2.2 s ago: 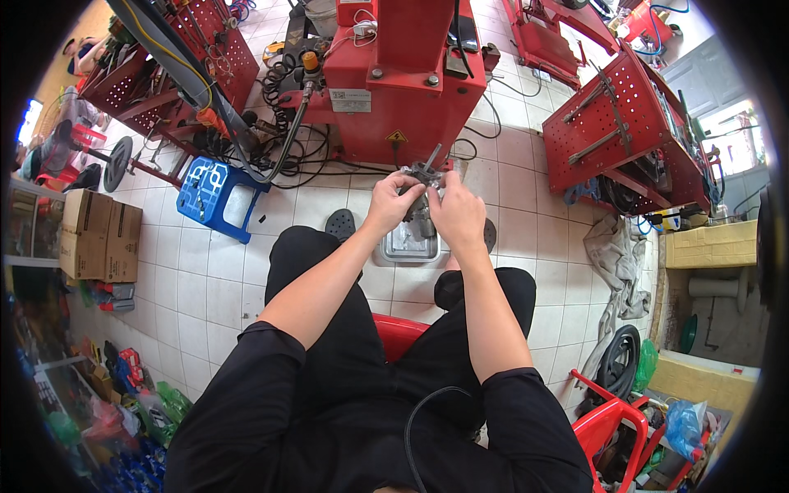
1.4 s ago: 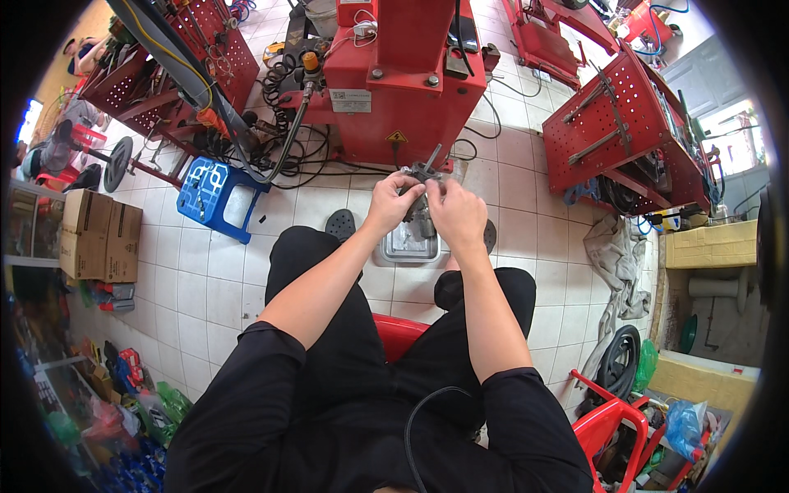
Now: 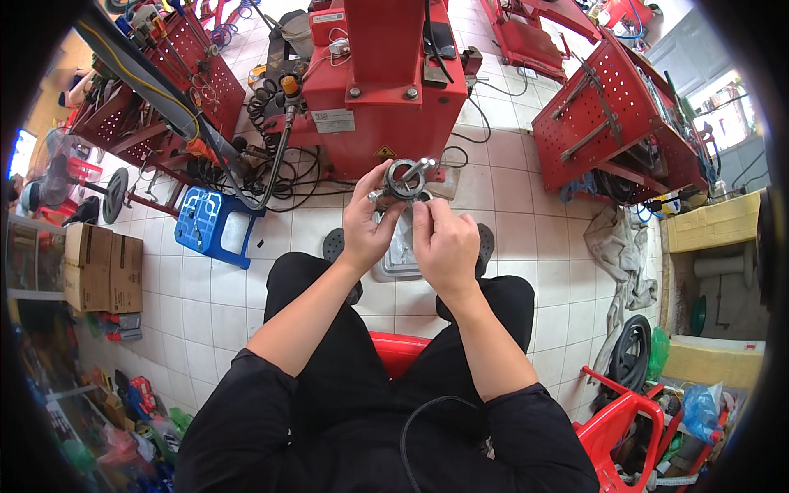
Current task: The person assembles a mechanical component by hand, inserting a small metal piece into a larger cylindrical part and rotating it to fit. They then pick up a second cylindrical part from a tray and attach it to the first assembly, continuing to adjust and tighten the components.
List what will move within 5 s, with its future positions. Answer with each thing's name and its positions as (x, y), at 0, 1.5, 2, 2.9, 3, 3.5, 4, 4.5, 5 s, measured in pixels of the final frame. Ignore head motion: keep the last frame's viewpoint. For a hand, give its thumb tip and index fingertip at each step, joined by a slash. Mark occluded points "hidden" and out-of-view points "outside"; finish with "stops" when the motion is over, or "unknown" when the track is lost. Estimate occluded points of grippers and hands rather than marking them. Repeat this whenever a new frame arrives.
metal cylindrical assembly with sprocket and threaded rod: (403, 185) (405, 187) (405, 187) (400, 184) (401, 184) (400, 185) (402, 185) (403, 187) (413, 206)
left hand: (402, 205)/(399, 183) (403, 208)/(400, 183) (402, 209)/(399, 184) (395, 195)/(390, 169) (396, 195)/(390, 169) (395, 195)/(389, 170) (396, 196)/(390, 170) (398, 197)/(398, 185) (395, 193)/(398, 194)
right hand: (414, 213)/(426, 209) (418, 210)/(422, 221) (422, 203)/(415, 225) (417, 218)/(415, 196) (417, 219)/(414, 199) (419, 220)/(413, 204) (421, 220)/(414, 206) (420, 219)/(419, 210) (398, 211)/(403, 197)

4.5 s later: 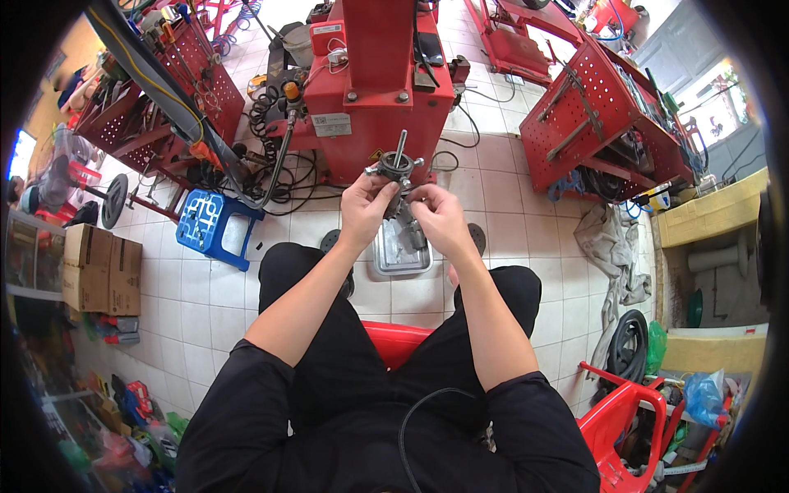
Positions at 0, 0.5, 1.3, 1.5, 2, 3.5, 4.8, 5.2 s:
metal cylindrical assembly with sprocket and threaded rod: (396, 177) (405, 195) (408, 193) (405, 194) (403, 195) (384, 210) (371, 203) (365, 197)
left hand: (391, 187)/(391, 176) (388, 183)/(391, 184) (385, 180)/(390, 191) (384, 181)/(386, 192) (383, 180)/(384, 188) (395, 197)/(395, 193) (371, 189)/(374, 195) (362, 187)/(367, 192)
right hand: (412, 205)/(411, 198) (392, 198)/(396, 188) (400, 209)/(424, 184) (399, 210)/(421, 185) (394, 209)/(418, 189) (419, 193)/(429, 181) (398, 264)/(403, 265) (395, 265)/(399, 265)

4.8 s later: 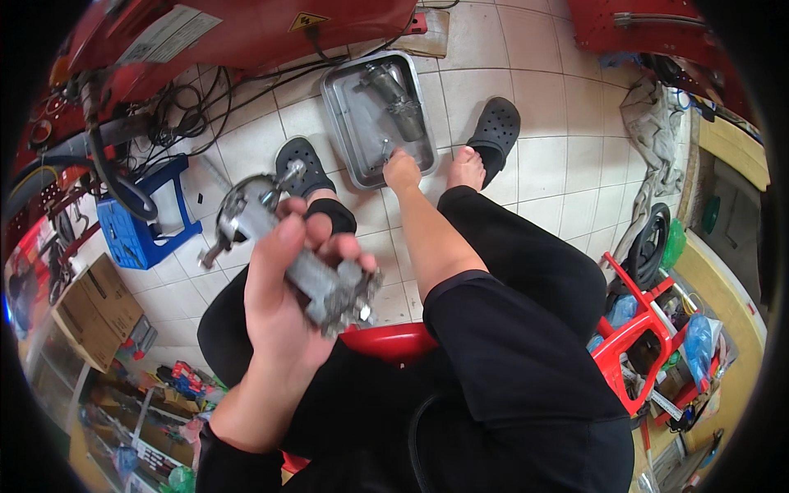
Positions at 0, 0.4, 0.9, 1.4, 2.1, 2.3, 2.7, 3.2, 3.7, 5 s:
metal cylindrical assembly with sprocket and threaded rod: (296, 259) (276, 243) (291, 244) (283, 242) (271, 225) (278, 232) (280, 224) (282, 227) (288, 239) (358, 259)
left hand: (279, 222)/(298, 206) (257, 219)/(281, 194) (272, 225)/(303, 200) (266, 222)/(296, 200) (271, 213)/(292, 199) (281, 221)/(299, 202) (284, 206)/(299, 203) (284, 211)/(298, 206) (298, 219)/(301, 211) (398, 262)/(388, 214)
right hand: (389, 161)/(396, 158) (384, 159)/(390, 156) (392, 158)/(395, 154) (371, 140)/(373, 136) (354, 115)/(350, 110) (360, 121)/(358, 113) (361, 129)/(356, 124) (358, 146)/(360, 146) (382, 143)/(391, 151) (418, 273)/(444, 256)

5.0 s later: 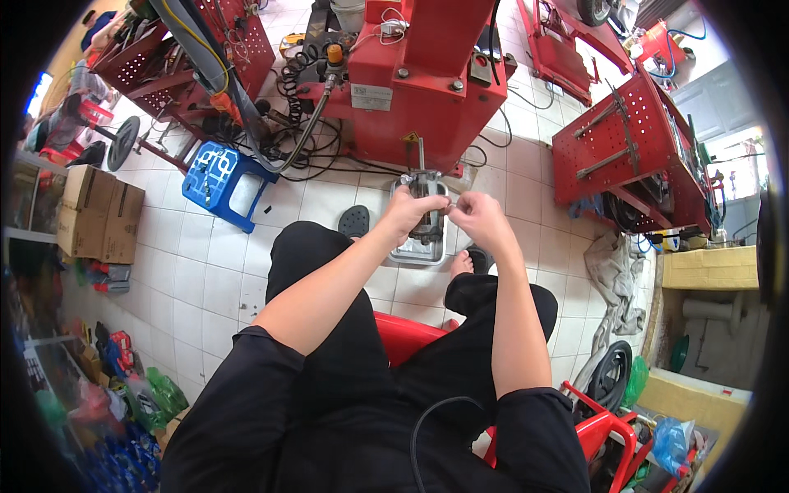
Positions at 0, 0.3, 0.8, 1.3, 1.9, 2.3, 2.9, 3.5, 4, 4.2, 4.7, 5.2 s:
metal cylindrical assembly with sprocket and threaded rod: (425, 203) (424, 198) (426, 204) (407, 188) (404, 185) (407, 184) (408, 185) (409, 186) (405, 183) (406, 183) (409, 185) (413, 192)
long steel bolt: (449, 206) (446, 198) (448, 201) (445, 176) (435, 171) (436, 173) (435, 173) (437, 177) (435, 171) (436, 178) (439, 174) (442, 174)
left hand: (444, 200)/(442, 191) (441, 196)/(439, 189) (443, 195)/(440, 194) (421, 175)/(420, 177) (415, 170)/(415, 172) (419, 170)/(419, 172) (419, 171)/(420, 172) (423, 173)/(418, 171) (417, 167)/(417, 170) (417, 168)/(418, 171) (419, 168)/(420, 172) (424, 167)/(426, 171)
right hand: (450, 207)/(458, 214) (448, 203)/(455, 204) (452, 206)/(460, 206) (473, 181)/(456, 170) (452, 171)/(447, 169) (447, 180)/(452, 174) (446, 181)/(450, 174) (453, 172)/(459, 183) (459, 195)/(454, 176) (458, 198)/(452, 180) (451, 185)/(455, 176) (454, 185)/(458, 173)

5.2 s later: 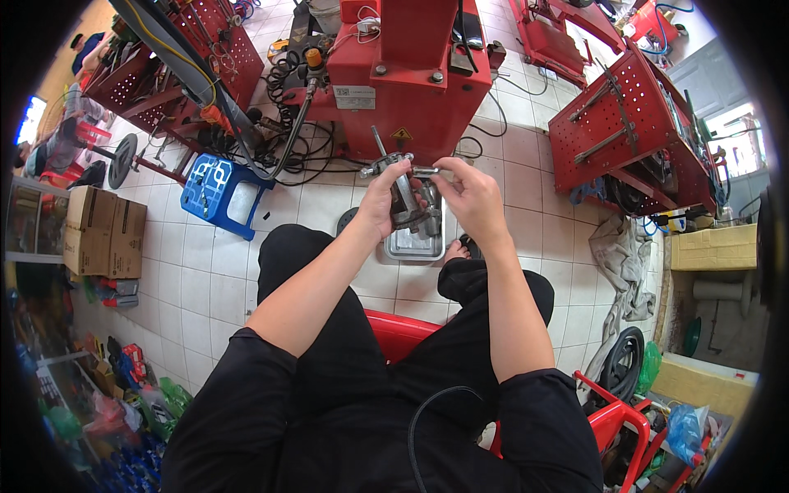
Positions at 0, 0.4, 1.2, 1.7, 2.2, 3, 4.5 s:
long steel bolt: (425, 170) (429, 171) (423, 180) (420, 175) (419, 177) (422, 176) (449, 153)
right hand: (438, 181)/(441, 168) (439, 179)/(442, 166) (439, 198)/(437, 176) (445, 197)/(437, 172) (443, 194)/(436, 172) (435, 180)/(432, 184) (462, 161)/(454, 171)

